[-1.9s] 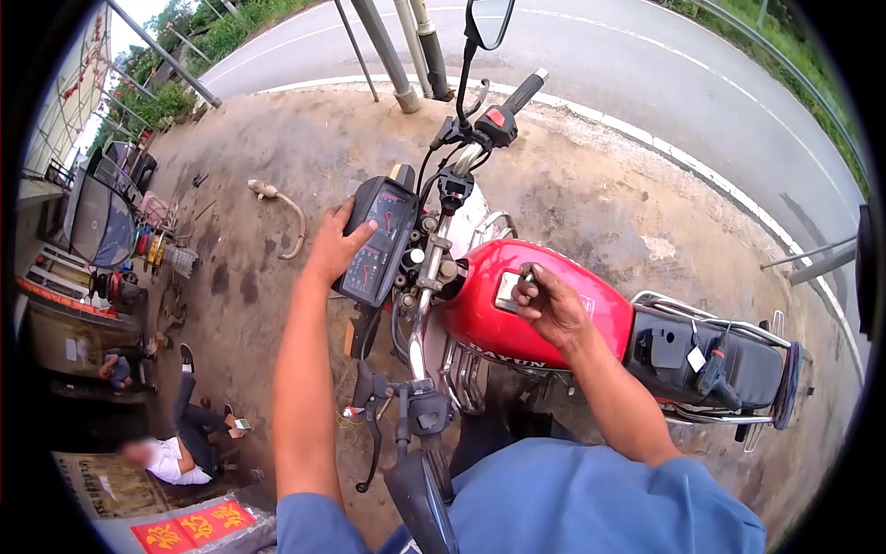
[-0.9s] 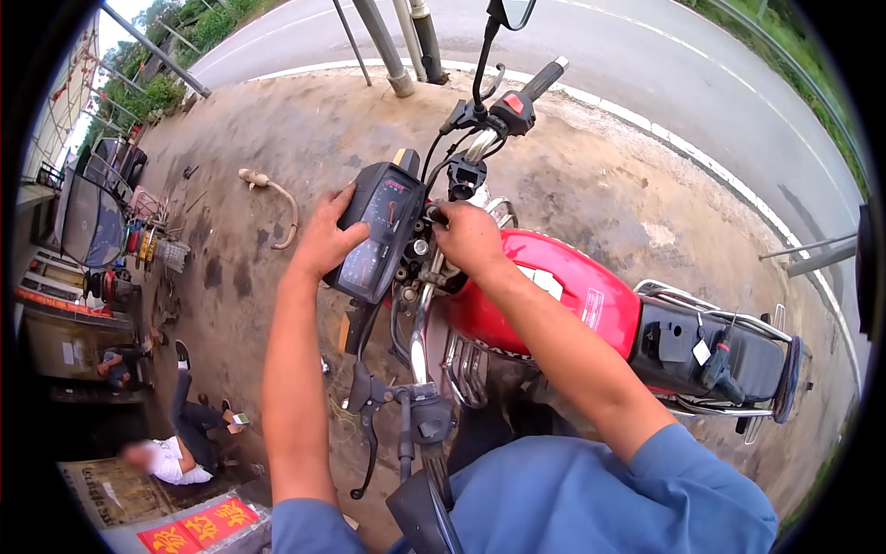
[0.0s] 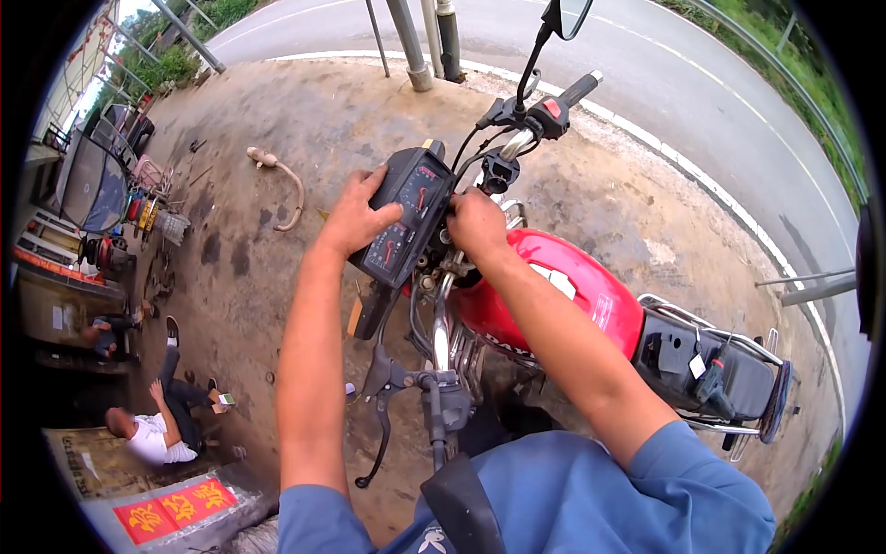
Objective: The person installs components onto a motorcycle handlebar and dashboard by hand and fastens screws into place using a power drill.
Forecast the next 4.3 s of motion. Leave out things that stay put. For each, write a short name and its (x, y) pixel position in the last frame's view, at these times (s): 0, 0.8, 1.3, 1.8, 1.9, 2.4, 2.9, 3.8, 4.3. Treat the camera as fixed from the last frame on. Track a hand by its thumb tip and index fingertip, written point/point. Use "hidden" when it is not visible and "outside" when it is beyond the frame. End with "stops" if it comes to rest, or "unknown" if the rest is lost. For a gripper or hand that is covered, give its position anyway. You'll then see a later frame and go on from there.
right hand: (453, 214)/(454, 210) (451, 218)/(457, 215) (449, 219)/(455, 215) (450, 214)/(456, 212) (449, 217)/(455, 215) (498, 302)/(494, 287) (441, 270)/(441, 261) (440, 266)/(440, 264) (435, 271)/(437, 267)

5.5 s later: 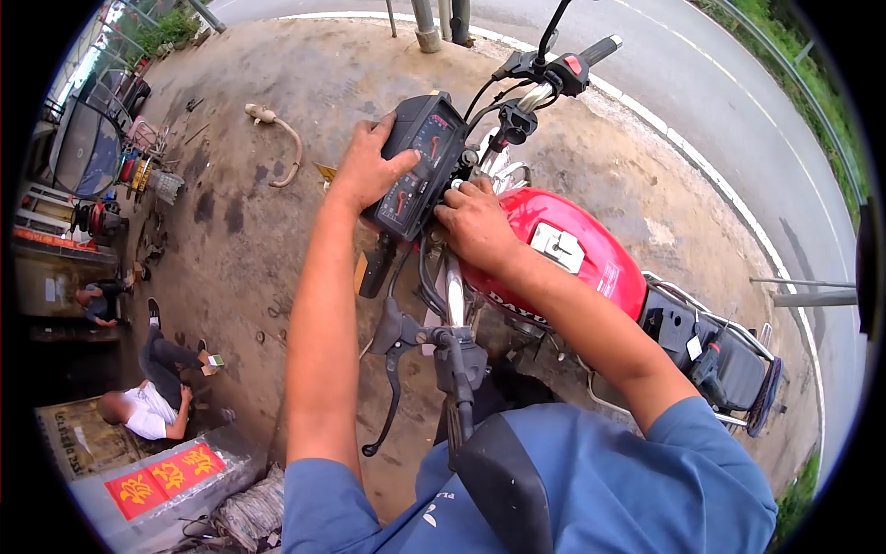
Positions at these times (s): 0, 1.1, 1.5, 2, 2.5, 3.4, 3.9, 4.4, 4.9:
black motorcycle instrument cluster: (418, 165) (409, 169) (405, 227) stops
left hand: (415, 156)/(388, 116) (419, 157)/(386, 119) (341, 243)/(322, 220) (391, 373)/(389, 348) (451, 522)/(453, 524) (311, 476)/(317, 474) (272, 386)/(279, 388) (216, 234)/(220, 237) (198, 158)/(199, 161)
right hand: (443, 226)/(447, 220) (478, 253)/(486, 238) (612, 391)/(621, 370) (615, 466)/(619, 447) (609, 465)/(611, 459) (350, 407)/(355, 394) (270, 282)/(275, 274) (274, 194)/(284, 193) (269, 231)/(273, 240)

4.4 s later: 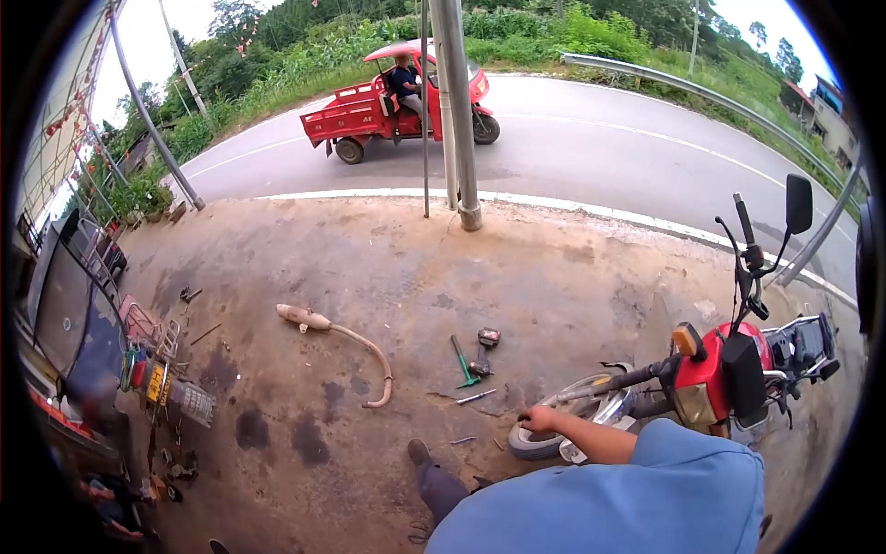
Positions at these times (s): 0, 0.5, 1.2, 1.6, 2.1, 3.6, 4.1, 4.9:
black cordless impact drill: (485, 352) (485, 352) (485, 352) (486, 354) (465, 381) (428, 462) (432, 466) (429, 485)
steel socket extension bit: (476, 396) (476, 396) (476, 396) (476, 396) (476, 396) (464, 445) (463, 449) (476, 486)
left hand: (426, 496)/(431, 496) (296, 391)/(299, 395) (457, 334)/(455, 332) (486, 352)/(489, 355) (457, 377)/(464, 374) (461, 456)/(460, 453) (466, 452)/(469, 451) (479, 484)/(480, 487)
right hand: (517, 425)/(518, 421) (513, 465)/(515, 472) (482, 365)/(477, 365) (447, 351)/(447, 352) (442, 383)/(444, 394) (436, 458)/(435, 461) (438, 463)/(438, 462) (434, 481)/(435, 484)

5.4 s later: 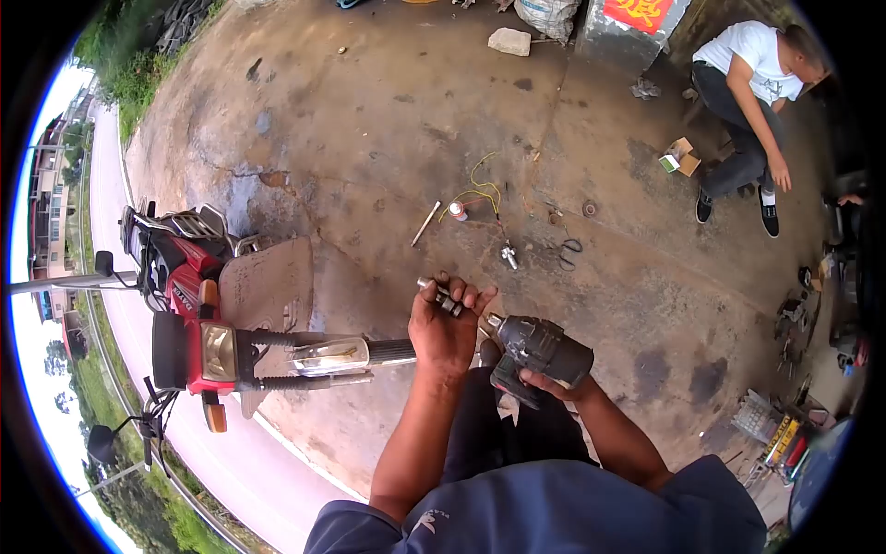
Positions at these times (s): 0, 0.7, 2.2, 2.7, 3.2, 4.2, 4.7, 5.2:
black cordless impact drill: (537, 357) (288, 95) (109, 183) (109, 254) (127, 318) (137, 350) (138, 371) (137, 368)
steel socket extension bit: (440, 295) (218, 106) (102, 209) (113, 287) (133, 359) (151, 381) stops
motorcycle handlebar with mirrors: (150, 402) (150, 402) (148, 338) (143, 348) (138, 360) (111, 359) (127, 354) (123, 355)
left hand: (430, 277)/(449, 277) (195, 100)/(204, 92) (135, 234)/(135, 247) (128, 234)/(126, 242) (111, 255)/(109, 259) (102, 264)/(99, 269) (114, 263)/(109, 268) (111, 270)/(108, 273)
right hand: (522, 375)/(516, 337) (281, 119)/(272, 101) (108, 174)/(108, 196) (111, 249)/(112, 261) (128, 319)/(131, 320) (141, 358)/(144, 357) (142, 371)/(145, 371) (140, 374)/(144, 374)

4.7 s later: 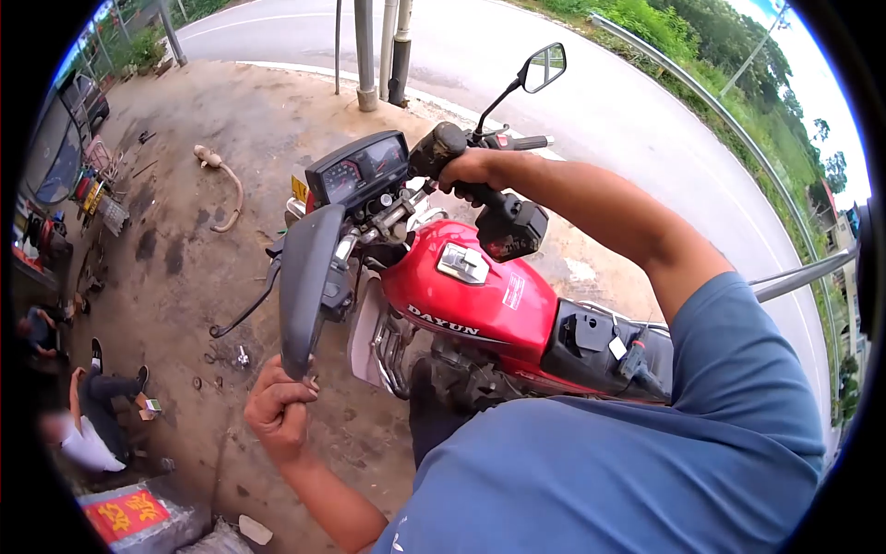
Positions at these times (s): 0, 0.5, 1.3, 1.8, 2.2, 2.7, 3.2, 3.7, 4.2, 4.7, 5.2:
black cordless impact drill: (471, 183) (463, 189) (458, 198) (459, 233) (457, 238) (454, 233) (445, 204) (451, 209) (439, 200) (428, 217) (447, 382)
steel socket extension bit: (403, 179) (400, 178) hidden hidden hidden hidden hidden hidden hidden hidden (372, 333)
motorcycle handlebar with mirrors: (395, 215) (392, 206) (398, 197) (394, 196) (395, 182) (394, 209) stops
left hand: (301, 401)/(310, 395) (283, 386)/(293, 383) (275, 370)/(284, 369) (254, 351)/(247, 331) (239, 265)/(229, 245) (425, 201)/(420, 190) (394, 193)/(383, 182) (396, 190)/(378, 173) (388, 194)/(375, 182) (379, 190)/(382, 183) (398, 351)/(373, 314)
right hand: (441, 189)/(445, 191) (430, 185)/(431, 187) (426, 193)/(433, 197) (431, 227)/(428, 211) (430, 222)/(428, 214) (429, 225)/(431, 222) (413, 205)/(414, 205) (401, 196)/(407, 198) (401, 208)/(400, 198) (391, 216)/(397, 215) (452, 419)/(425, 385)

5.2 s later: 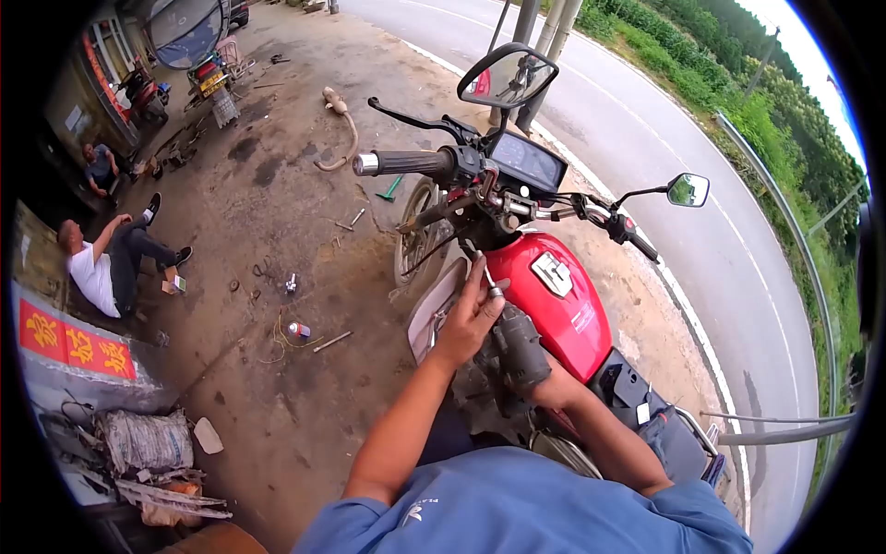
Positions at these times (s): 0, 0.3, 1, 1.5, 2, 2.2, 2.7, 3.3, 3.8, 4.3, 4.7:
black cordless impact drill: (516, 352) (380, 429) (319, 448) stops
steel socket extension bit: (483, 271) (340, 391) (297, 436) (290, 432) (290, 432) (290, 432) (290, 432) (290, 432) (290, 432) hidden hidden
key with white tag: (644, 413) (644, 413) (644, 413) (644, 413) (644, 413) (644, 413) (652, 398) (628, 311) (558, 203) hidden hidden
left hand: (497, 297)/(484, 263) (383, 430)/(357, 416) (321, 446)/(308, 444) (318, 462)/(307, 460) (310, 371)/(304, 373) (340, 266)/(324, 258) (418, 152)/(406, 132) (442, 185)/(444, 149) (446, 187)/(438, 158) stops
right hand: (507, 385)/(498, 344) (392, 443)/(371, 414) (464, 486)/(474, 478) (431, 459)/(441, 449) (554, 461)/(559, 462) (638, 428)/(642, 426) (646, 401)/(652, 400) (632, 306)/(628, 302) (554, 205)/(558, 210) (549, 201)/(547, 202) (542, 204)/(541, 205)

